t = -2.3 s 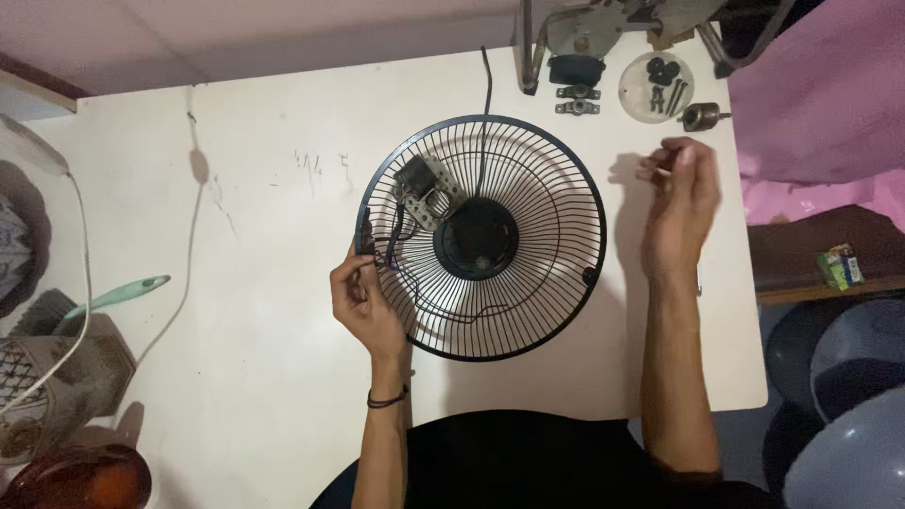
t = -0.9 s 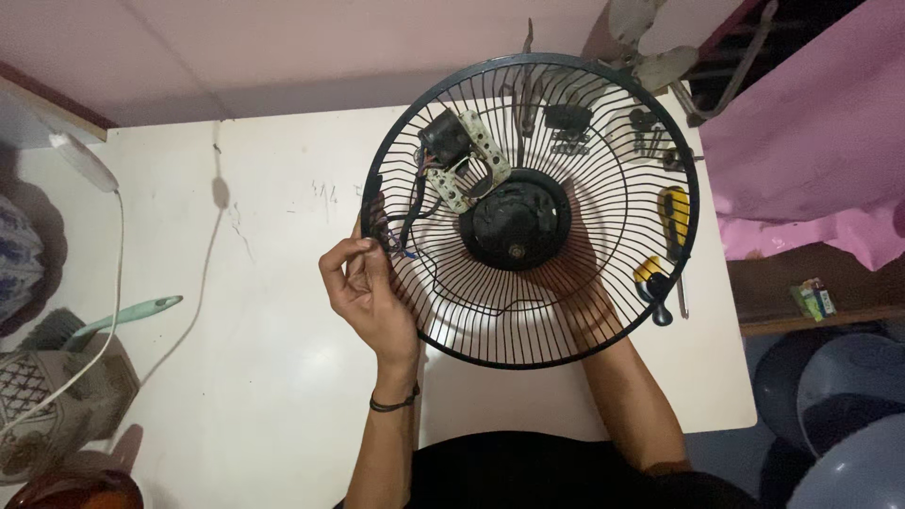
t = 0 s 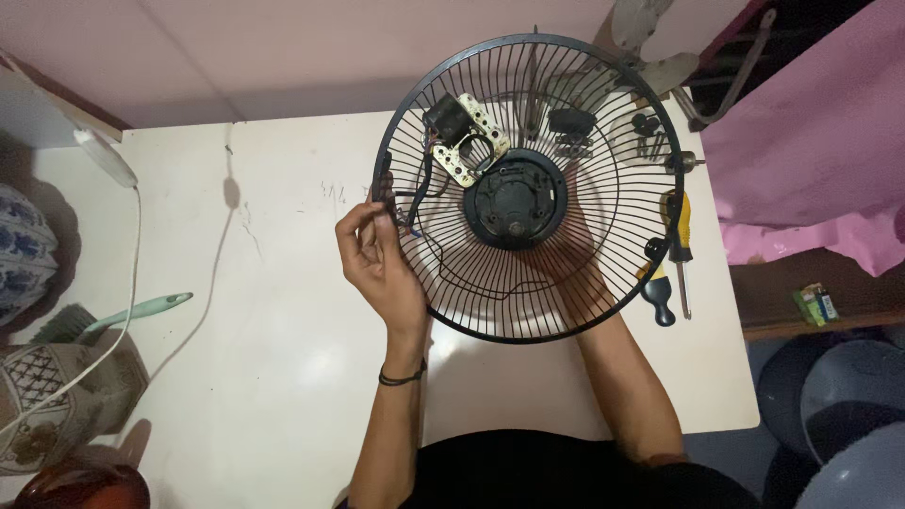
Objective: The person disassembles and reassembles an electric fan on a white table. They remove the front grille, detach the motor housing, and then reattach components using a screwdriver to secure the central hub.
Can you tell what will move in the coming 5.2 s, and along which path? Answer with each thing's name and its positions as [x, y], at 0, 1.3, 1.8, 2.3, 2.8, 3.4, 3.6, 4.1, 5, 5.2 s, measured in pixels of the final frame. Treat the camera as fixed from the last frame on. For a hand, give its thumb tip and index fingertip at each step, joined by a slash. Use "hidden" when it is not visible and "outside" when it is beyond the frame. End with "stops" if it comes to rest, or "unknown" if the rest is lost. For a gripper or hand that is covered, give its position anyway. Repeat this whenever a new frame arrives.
black round wire fan grille with hub: [525, 192] [515, 207] [504, 221] [481, 247] [480, 263] stops
metal motor stator with black coil and wires: [465, 137] [468, 163] [460, 178] [441, 205] [449, 219] [449, 218] [445, 209] stops
left hand: [382, 216]/[379, 207] [378, 222]/[371, 213] [372, 230]/[364, 227] [370, 241]/[364, 234] [380, 245]/[374, 234] [400, 241]/[397, 224] [438, 222]/[439, 204] [610, 144]/[623, 140] [624, 101]/[627, 96] [639, 94]/[634, 93]
right hand: [568, 173]/[511, 174] [564, 175]/[504, 184] [543, 201]/[508, 206] [563, 216]/[523, 233] [569, 246]/[563, 261] [604, 229]/[597, 234] [614, 233]/[611, 231] [660, 141]/[658, 139] [635, 111]/[641, 102] [644, 105]/[649, 94]

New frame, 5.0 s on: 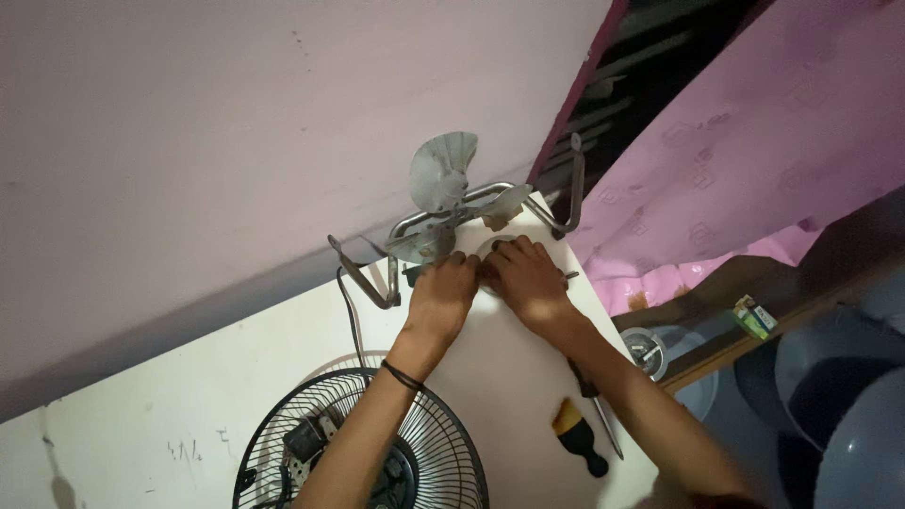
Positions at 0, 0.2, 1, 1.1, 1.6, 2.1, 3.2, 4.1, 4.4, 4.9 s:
metal motor stator with black coil and wires: [312, 443] [312, 443] [312, 443] [312, 443] [330, 459] [338, 445] outside stops
small black screw: hidden hidden [423, 433] [404, 465] outside outside [381, 498] hidden hidden hidden
left hand: [468, 277]/[471, 269] [477, 275]/[474, 269] [412, 448]/[415, 429] [389, 484]/[396, 461] outside/[291, 507] outside/[301, 455] outside outside outside outside/[318, 501]
right hand: [485, 280]/[489, 265] [488, 277]/[491, 261] [430, 442]/[429, 419] [414, 483]/[408, 461] outside outside [393, 505]/[387, 488] outside/[373, 489] [364, 481]/[361, 465] [357, 458]/[352, 446]

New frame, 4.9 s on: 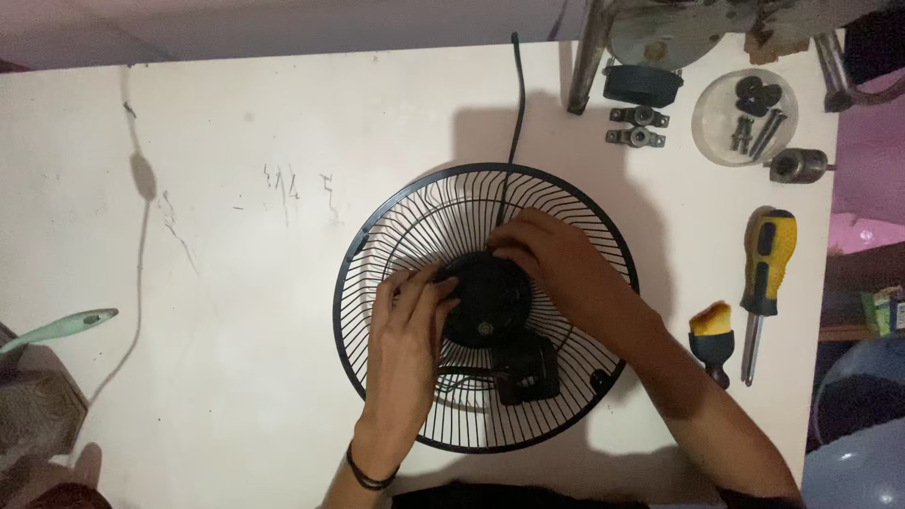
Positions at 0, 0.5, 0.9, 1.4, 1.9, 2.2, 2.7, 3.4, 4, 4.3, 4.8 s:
black round wire fan grille with hub: [485, 304] [485, 304] [485, 304] [498, 310] [488, 329] [481, 320] [472, 319] [479, 342] [474, 331] [475, 332] [480, 339]
metal motor stator with black coil and wires: [526, 369] [526, 369] [526, 369] [526, 380] [528, 389] [529, 382] [528, 378] [529, 408] [528, 396] [527, 398] [528, 408]
left hand: [444, 305]/[446, 282] [448, 310]/[444, 288] [360, 283]/[326, 239] [386, 243]/[418, 242] [351, 345]/[387, 256] [335, 336]/[375, 257] [320, 341]/[366, 273] [335, 383]/[366, 266] [334, 331]/[364, 246] [330, 332]/[363, 247] [330, 354]/[371, 252]
right hand: [503, 256]/[495, 242] [502, 267]/[499, 249] [510, 292]/[509, 273] [495, 328]/[498, 301] [510, 319]/[516, 298] [502, 316]/[504, 297] [495, 326]/[494, 307] [479, 337]/[480, 321] [468, 330]/[471, 314] [469, 326]/[473, 311] [483, 319]/[480, 310]

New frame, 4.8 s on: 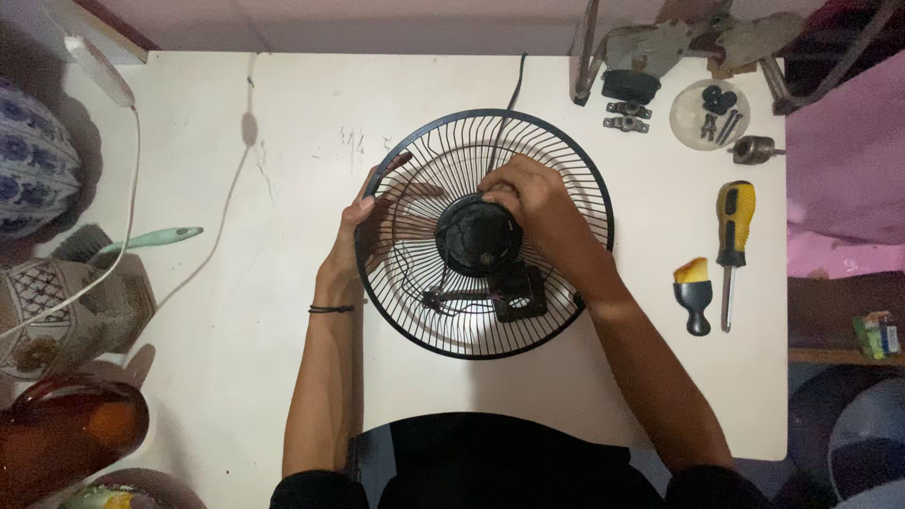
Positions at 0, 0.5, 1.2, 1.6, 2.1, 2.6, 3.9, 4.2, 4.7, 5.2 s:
metal motor stator with black coil and wires: [518, 293] [517, 290] [517, 289] [515, 293] [516, 290] [517, 288] [528, 274] [530, 261] stops
left hand: [370, 198]/[405, 157] [374, 200]/[404, 157] [374, 192]/[407, 175] [372, 189]/[408, 191] [374, 179]/[404, 181] [376, 173]/[398, 167] [377, 283]/[366, 257] [390, 310]/[349, 245] [355, 231]/[365, 216] [365, 230]/[368, 204]
right hand: [484, 194]/[483, 190] [474, 201]/[480, 192] [471, 192]/[474, 189] [466, 203]/[467, 202] [467, 207]/[470, 200] [467, 203]/[471, 195] [584, 240]/[584, 222] [559, 230]/[567, 198] [504, 266]/[478, 236] [502, 275]/[480, 248]

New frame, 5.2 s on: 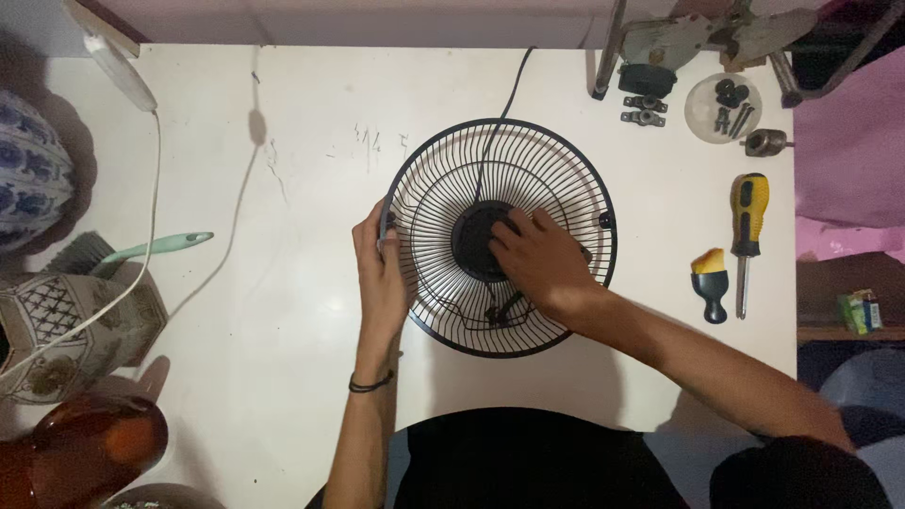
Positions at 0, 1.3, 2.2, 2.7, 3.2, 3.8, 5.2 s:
metal motor stator with black coil and wires: [561, 256] [557, 245] [554, 253] [589, 246] [571, 241] [574, 237] [567, 243]
left hand: [389, 229]/[389, 201] [381, 235]/[382, 210] [389, 234]/[372, 203] [582, 247]/[608, 222] [646, 244]/[661, 215] [429, 225]/[438, 195] [385, 211]/[389, 181]
right hand: [526, 272]/[503, 245] [469, 226]/[472, 204] [504, 206]/[501, 193] [663, 221]/[667, 218] [671, 236]/[671, 224] [550, 258]/[540, 235] [517, 262]/[496, 218]

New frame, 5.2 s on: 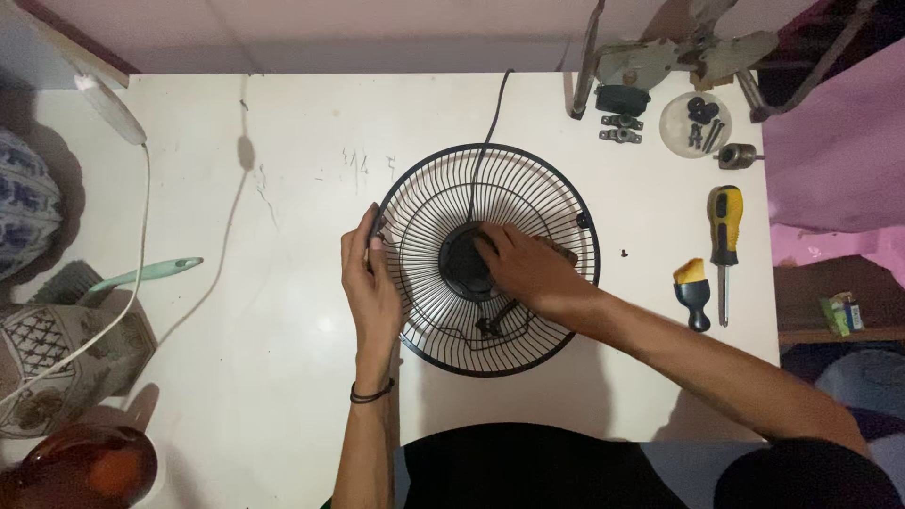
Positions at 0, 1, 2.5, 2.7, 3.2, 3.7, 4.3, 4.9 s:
left hand: [373, 235]/[376, 206] [367, 254]/[366, 226] [369, 291]/[367, 269] [380, 292]/[369, 262] [378, 285]/[371, 256] [405, 286]/[409, 242] [448, 296]/[451, 248] [454, 304]/[445, 252]
right hand: [504, 279]/[482, 238] [481, 300]/[492, 239] [480, 302]/[491, 241] [479, 299]/[486, 240] [485, 301]/[482, 244] [487, 301]/[464, 236] [488, 292]/[458, 237] [484, 294]/[482, 225]

